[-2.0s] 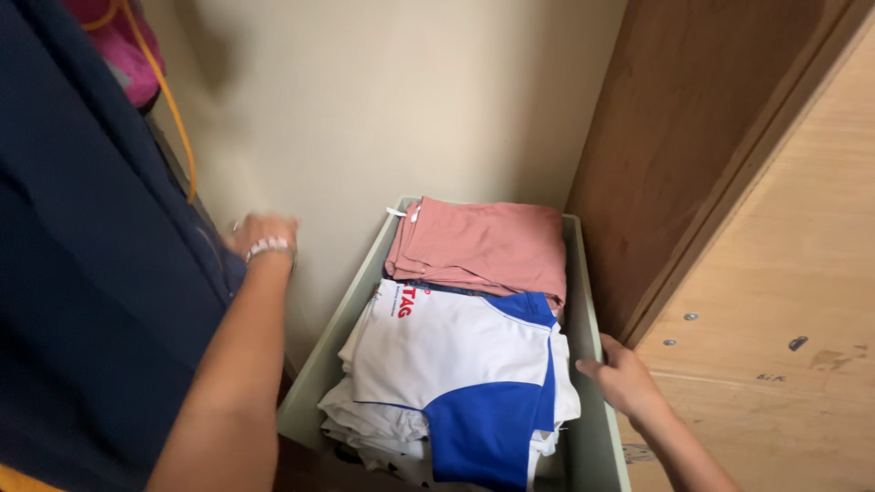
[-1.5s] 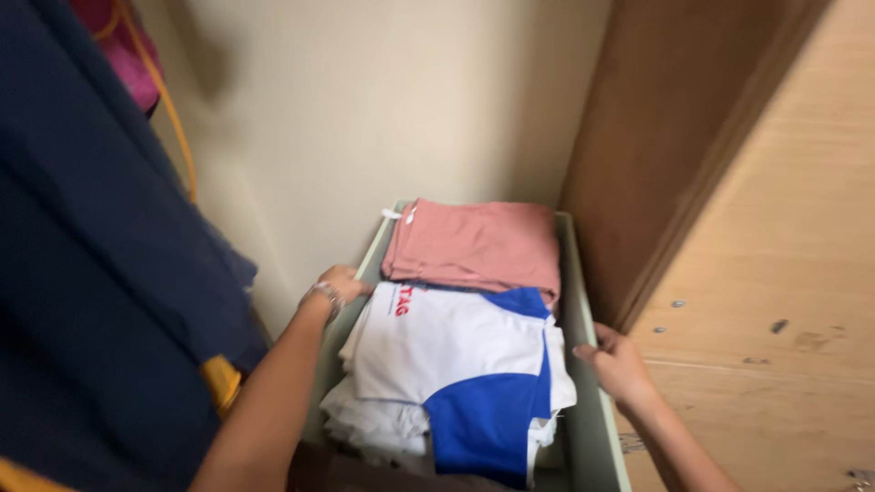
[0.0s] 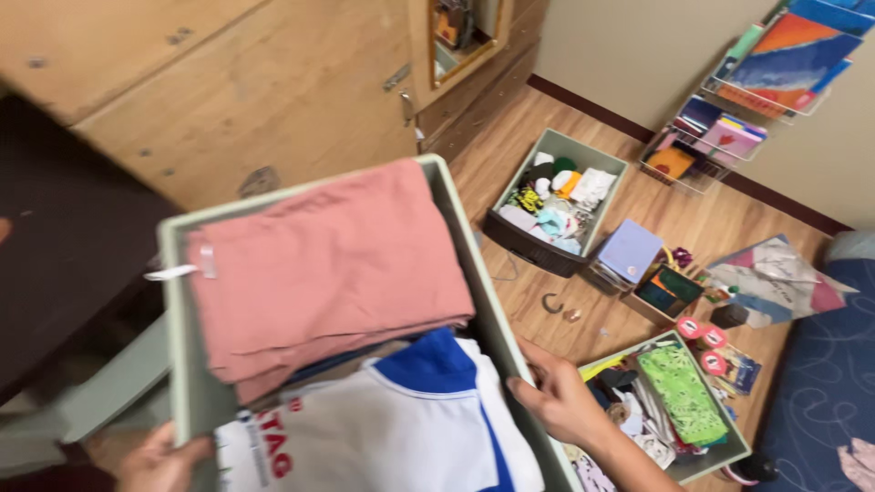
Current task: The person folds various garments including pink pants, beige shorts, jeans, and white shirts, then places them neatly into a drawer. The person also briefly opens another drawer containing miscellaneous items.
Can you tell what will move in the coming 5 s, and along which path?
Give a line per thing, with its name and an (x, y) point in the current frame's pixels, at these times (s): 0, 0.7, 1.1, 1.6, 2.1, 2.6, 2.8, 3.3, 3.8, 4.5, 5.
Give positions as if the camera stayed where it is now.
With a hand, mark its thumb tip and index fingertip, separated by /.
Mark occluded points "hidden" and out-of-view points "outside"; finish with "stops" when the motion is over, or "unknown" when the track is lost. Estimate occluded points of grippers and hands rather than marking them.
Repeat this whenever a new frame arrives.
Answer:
plastic drawer of folded pink and white clothes: (358, 376) (493, 285) (494, 259) (481, 259) (459, 277) stops
plastic drawer of papers, cables and odds and ends: hidden hidden hidden hidden hidden (295, 332) (295, 332) (295, 332) (294, 318) (324, 350) (342, 360)
left hand: (207, 443)/(204, 417) (402, 296)/(404, 293) (423, 270)/(422, 269) (423, 268)/(419, 264) (413, 304)/(403, 292) (266, 352)/(236, 346) (254, 360)/(218, 339) (257, 327)/(220, 304) (262, 323)/(226, 301) stops
right hand: (509, 382)/(498, 336) (562, 360)/(569, 342) (538, 334)/(549, 322) (521, 328)/(535, 321) (486, 340)/(491, 330) (389, 373)/(383, 367) (359, 387)/(355, 383) (310, 352)/(306, 353) (325, 327)/(308, 338) (392, 366)/(379, 370) (434, 374)/(427, 378)

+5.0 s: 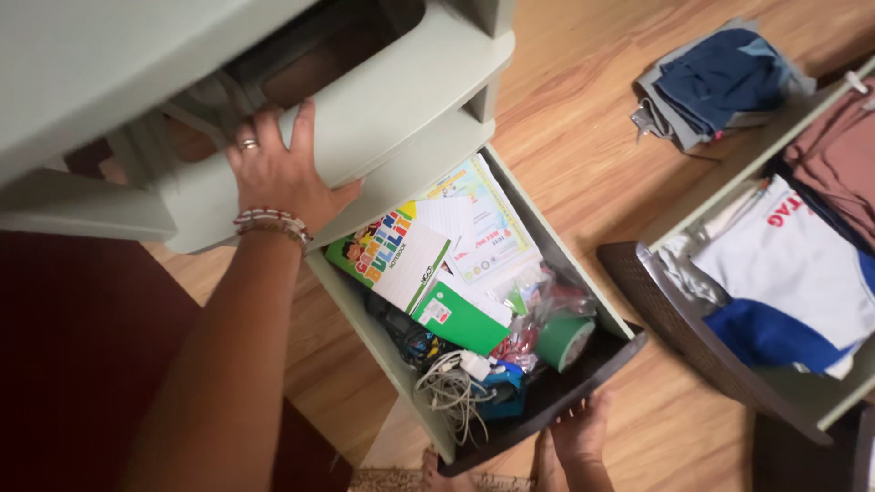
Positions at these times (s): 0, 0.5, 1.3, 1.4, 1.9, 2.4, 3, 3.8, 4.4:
plastic drawer of papers, cables and odds and ends: (462, 294) (469, 309) (483, 326) (492, 338) (507, 348) (508, 371) (472, 377) stops
green spiral notebook: (461, 314) (461, 314) (461, 314) (461, 314) (461, 314) (461, 314) (522, 422) outside hidden
left hand: (358, 187)/(305, 101) (382, 233)/(359, 181) (388, 378)/(372, 377) (401, 392)/(387, 390) (423, 412)/(417, 412) (437, 396)/(393, 373) (444, 424)/(423, 403) outside unknown
right hand: (600, 390)/(577, 377) (537, 399)/(534, 398) (588, 425)/(605, 409) (604, 436)/(620, 420) (631, 459)/(664, 453) (593, 457)/(626, 423) (536, 446)/(541, 425) outside outside

